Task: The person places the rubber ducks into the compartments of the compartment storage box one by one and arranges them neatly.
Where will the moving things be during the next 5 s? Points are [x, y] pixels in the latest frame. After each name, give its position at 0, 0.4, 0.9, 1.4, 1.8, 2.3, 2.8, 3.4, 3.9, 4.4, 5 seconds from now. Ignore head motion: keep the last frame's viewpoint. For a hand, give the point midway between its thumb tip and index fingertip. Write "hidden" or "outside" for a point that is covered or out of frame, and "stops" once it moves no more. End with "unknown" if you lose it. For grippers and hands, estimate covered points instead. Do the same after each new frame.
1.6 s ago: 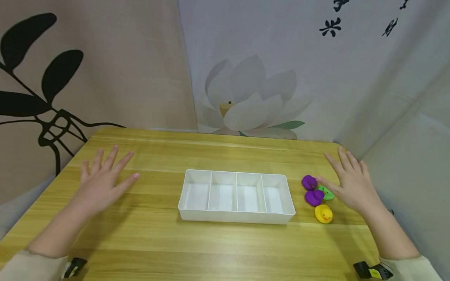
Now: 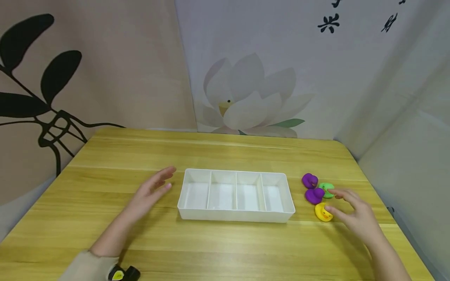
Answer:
yellow rubber duck: [323, 212] [323, 212] [323, 212] [323, 212] [324, 208] [323, 204] [313, 198] [298, 191] [282, 186] [260, 183] [240, 184]
left hand: [168, 176] [177, 184] [179, 188] unknown
right hand: [322, 199] [321, 204] [321, 209] [321, 210] [322, 207] [321, 203] [312, 198] [297, 191] [280, 186] [257, 183] [236, 183]

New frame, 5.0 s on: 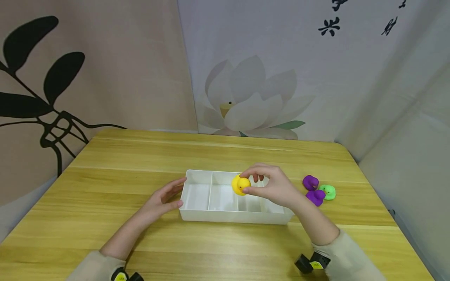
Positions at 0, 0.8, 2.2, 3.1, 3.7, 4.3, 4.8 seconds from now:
yellow rubber duck: [241, 185] [216, 184] [198, 190] [199, 194] stops
right hand: [237, 184] [211, 184] [190, 189] [192, 192] [192, 195] [194, 190] [198, 184]

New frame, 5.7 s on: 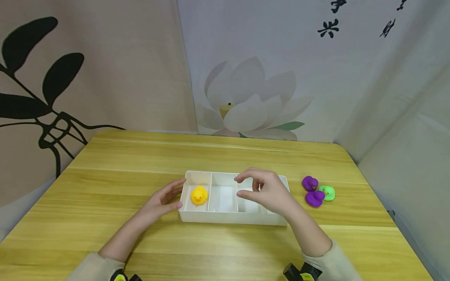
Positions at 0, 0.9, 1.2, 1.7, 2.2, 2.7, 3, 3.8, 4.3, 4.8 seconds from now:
purple rubber duck: [314, 199] [314, 199] [314, 199] [314, 199] [314, 199] [314, 199] [315, 199] [314, 199] [313, 193] [308, 186]
right hand: [231, 188] [281, 187] [293, 186] [307, 184] [313, 189] [315, 194] [315, 194] [314, 196] [311, 190] [308, 186]

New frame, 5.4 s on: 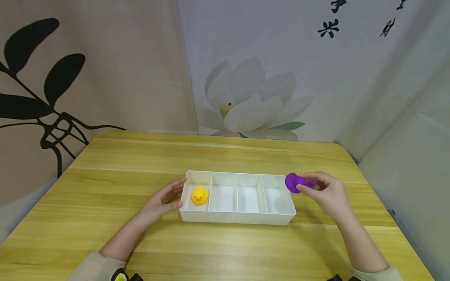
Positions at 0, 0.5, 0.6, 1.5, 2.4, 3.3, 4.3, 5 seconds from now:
purple rubber duck: [295, 183] [274, 181] [271, 180] [237, 184] [225, 189] [222, 193] [222, 196] [222, 197]
right hand: [295, 182] [274, 180] [269, 180] [233, 183] [220, 189] [216, 193] stops

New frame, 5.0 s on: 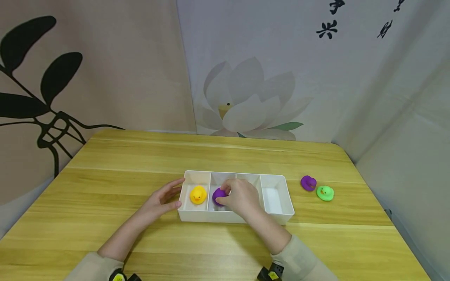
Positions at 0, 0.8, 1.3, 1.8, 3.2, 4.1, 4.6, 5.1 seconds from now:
right hand: [215, 196] [217, 190] [227, 183] [249, 180] [321, 185] [324, 187] stops

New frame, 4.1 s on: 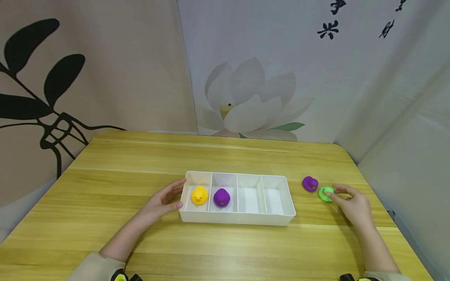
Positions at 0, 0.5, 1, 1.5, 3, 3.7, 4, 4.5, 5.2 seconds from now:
green rubber duck: [326, 194] [326, 194] [327, 191] [323, 187] [269, 185] [254, 192] [250, 194] [248, 197] [247, 199]
right hand: [326, 188] [324, 189] [326, 188] [322, 184] [269, 185] [252, 192] [249, 194] [246, 195] [244, 199]

